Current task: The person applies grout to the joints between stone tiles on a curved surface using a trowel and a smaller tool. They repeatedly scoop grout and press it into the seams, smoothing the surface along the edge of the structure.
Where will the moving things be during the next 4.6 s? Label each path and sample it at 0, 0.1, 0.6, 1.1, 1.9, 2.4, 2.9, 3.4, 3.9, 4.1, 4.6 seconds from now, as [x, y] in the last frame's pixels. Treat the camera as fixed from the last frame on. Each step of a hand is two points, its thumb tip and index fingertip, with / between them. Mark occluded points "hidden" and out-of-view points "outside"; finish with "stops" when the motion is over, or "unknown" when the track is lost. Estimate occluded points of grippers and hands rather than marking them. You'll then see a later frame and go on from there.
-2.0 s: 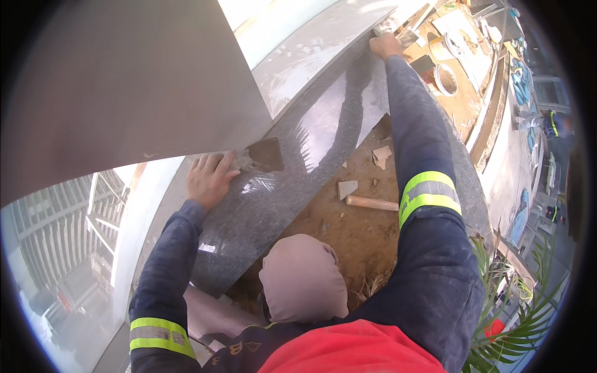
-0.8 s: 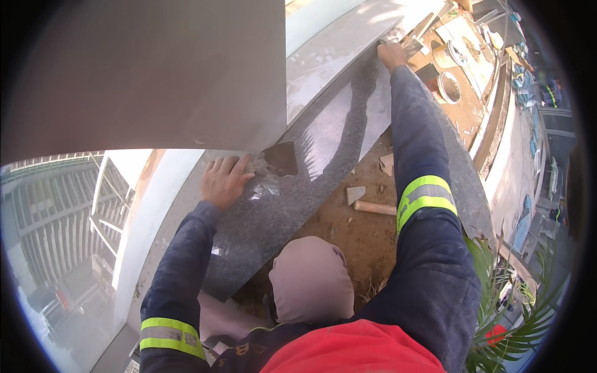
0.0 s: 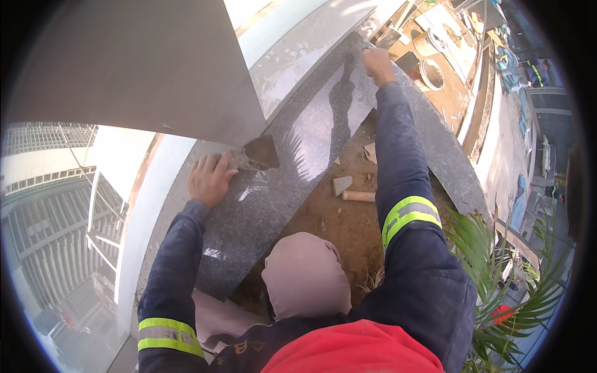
narrow putty knife: [366, 48] [367, 43] [350, 40] [367, 44] [367, 43] [345, 38] [358, 42] [360, 35] [349, 50] [358, 36] [355, 35]
right hand: [362, 54]/[361, 56] [366, 46]/[363, 46] [346, 46]/[350, 45] [367, 45]/[368, 50] [372, 48]/[371, 54] [350, 44]/[355, 45] [359, 45]/[363, 44] [358, 39]/[364, 41] [352, 55]/[355, 55] [357, 44]/[362, 45] [347, 40]/[352, 42]

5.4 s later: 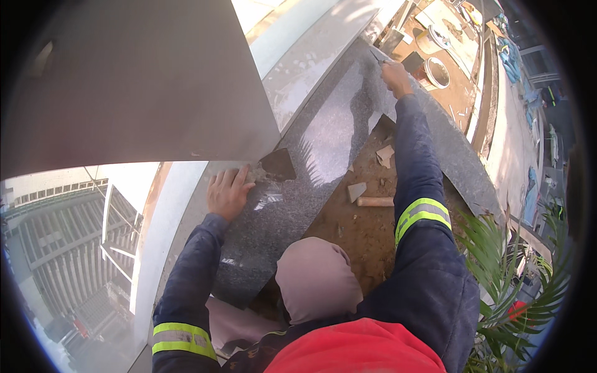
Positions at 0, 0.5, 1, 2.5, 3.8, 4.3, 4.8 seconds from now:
narrow putty knife: [379, 60] [361, 42] [360, 46] [372, 46] [369, 49] [384, 87] [352, 93]
right hand: [383, 65]/[379, 64] [360, 49]/[364, 50] [356, 55]/[360, 55] [378, 46]/[375, 50] [377, 50]/[373, 52] [391, 88]/[385, 85] [365, 101]/[361, 89]

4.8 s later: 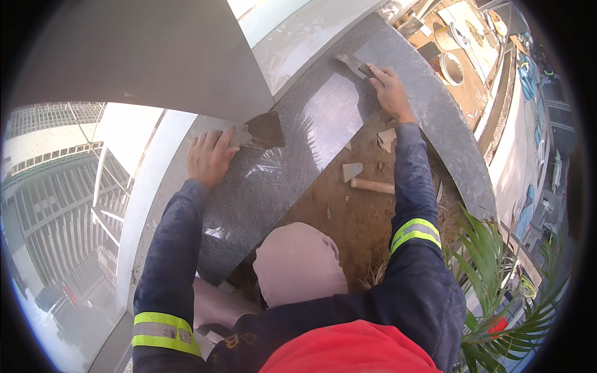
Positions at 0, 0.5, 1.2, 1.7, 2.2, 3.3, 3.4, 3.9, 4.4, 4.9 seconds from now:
narrow putty knife: [358, 67] [362, 42] [383, 47] [382, 19] [354, 39] [342, 47] [338, 53] [350, 74] [350, 42] [384, 29]
right hand: [372, 77]/[369, 64] [381, 53]/[371, 41] [400, 50]/[391, 43] [381, 25]/[385, 27] [357, 42]/[362, 41] [337, 54]/[340, 52] [343, 60]/[342, 56] [359, 81]/[349, 74] [345, 46]/[341, 43] [383, 36]/[378, 32]

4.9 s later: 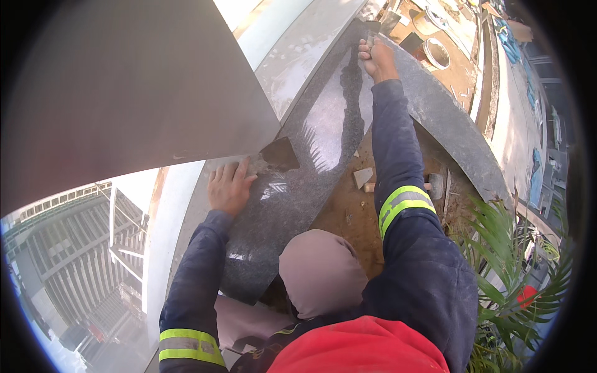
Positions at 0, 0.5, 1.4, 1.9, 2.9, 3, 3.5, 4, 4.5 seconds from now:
wide grout-covered trowel: [272, 158] [277, 157] [277, 159] [270, 166] [265, 175] [268, 172] [268, 167] [274, 162] [275, 159]
narrow putty knife: [371, 34] [359, 39] [389, 39] [374, 30] [375, 36] [384, 36] [373, 23] [348, 46] [369, 19]
left hand: [253, 177]/[248, 157] [256, 176]/[249, 156] [257, 177]/[250, 155] [251, 183]/[243, 162] [246, 192]/[238, 172] [250, 188]/[242, 169] [249, 182]/[243, 164] [254, 180]/[248, 159] [254, 176]/[248, 155]
right hand: [372, 41]/[366, 38] [354, 43]/[351, 39] [389, 44]/[390, 32] [391, 38]/[380, 26] [389, 38]/[386, 35] [401, 39]/[401, 37] [375, 30]/[376, 25] [336, 61]/[338, 59] [370, 25]/[375, 23]

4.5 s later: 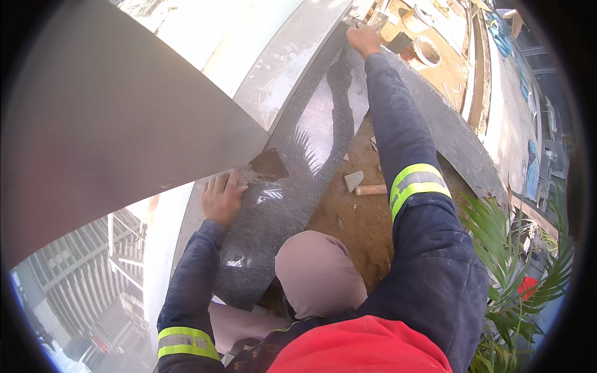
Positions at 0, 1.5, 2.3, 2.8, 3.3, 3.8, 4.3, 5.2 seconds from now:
wide grout-covered trowel: [263, 169] [262, 169] [261, 169] [267, 168] [314, 204] [326, 161] [408, 212] [401, 213]
narrow putty knife: [352, 23] [342, 68] [379, 41] [401, 160] [394, 167] [391, 184] [410, 225] [454, 166]
left hand: [244, 186]/[237, 166] [244, 188]/[237, 169] [241, 188]/[234, 168] [252, 194]/[240, 175] [283, 246]/[248, 207] [293, 237]/[278, 209] [372, 260]/[355, 252] [359, 255]/[340, 259]
right hand: [353, 29]/[358, 26] [347, 69]/[341, 69] [384, 50]/[383, 44] [408, 186]/[409, 162] [415, 189]/[406, 153] [415, 203]/[408, 172] [425, 244]/[426, 181] [467, 180]/[440, 175]

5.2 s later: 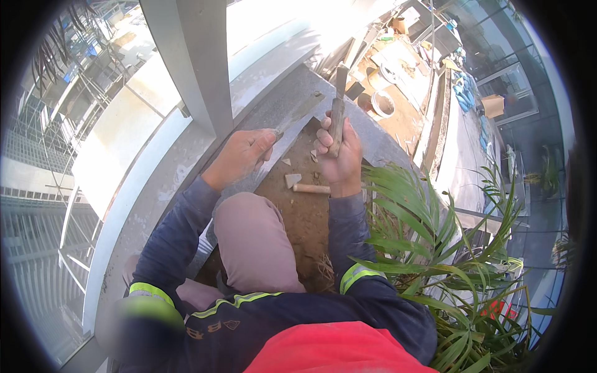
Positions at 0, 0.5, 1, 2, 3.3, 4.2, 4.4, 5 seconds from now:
wide grout-covered trowel: [297, 114] [296, 118] [287, 107] [308, 120] [328, 124] [250, 99] [253, 99] [222, 128]
narrow putty knife: [338, 107] [336, 114] [340, 109] [317, 148] [333, 150] [296, 131] [293, 127] [320, 131]
left hand: [272, 131]/[265, 159] [270, 135]/[278, 146] [262, 132]/[252, 155] [291, 152]/[284, 155] [322, 148]/[308, 152] [242, 134]/[227, 125] [244, 137]/[230, 127] [219, 154]/[205, 145]
right hand: [350, 117]/[329, 113] [346, 126]/[318, 132] [340, 124]/[327, 127] [310, 151]/[315, 137] [319, 147]/[330, 143] [313, 143]/[291, 151] [310, 138]/[290, 153] [335, 144]/[314, 151]

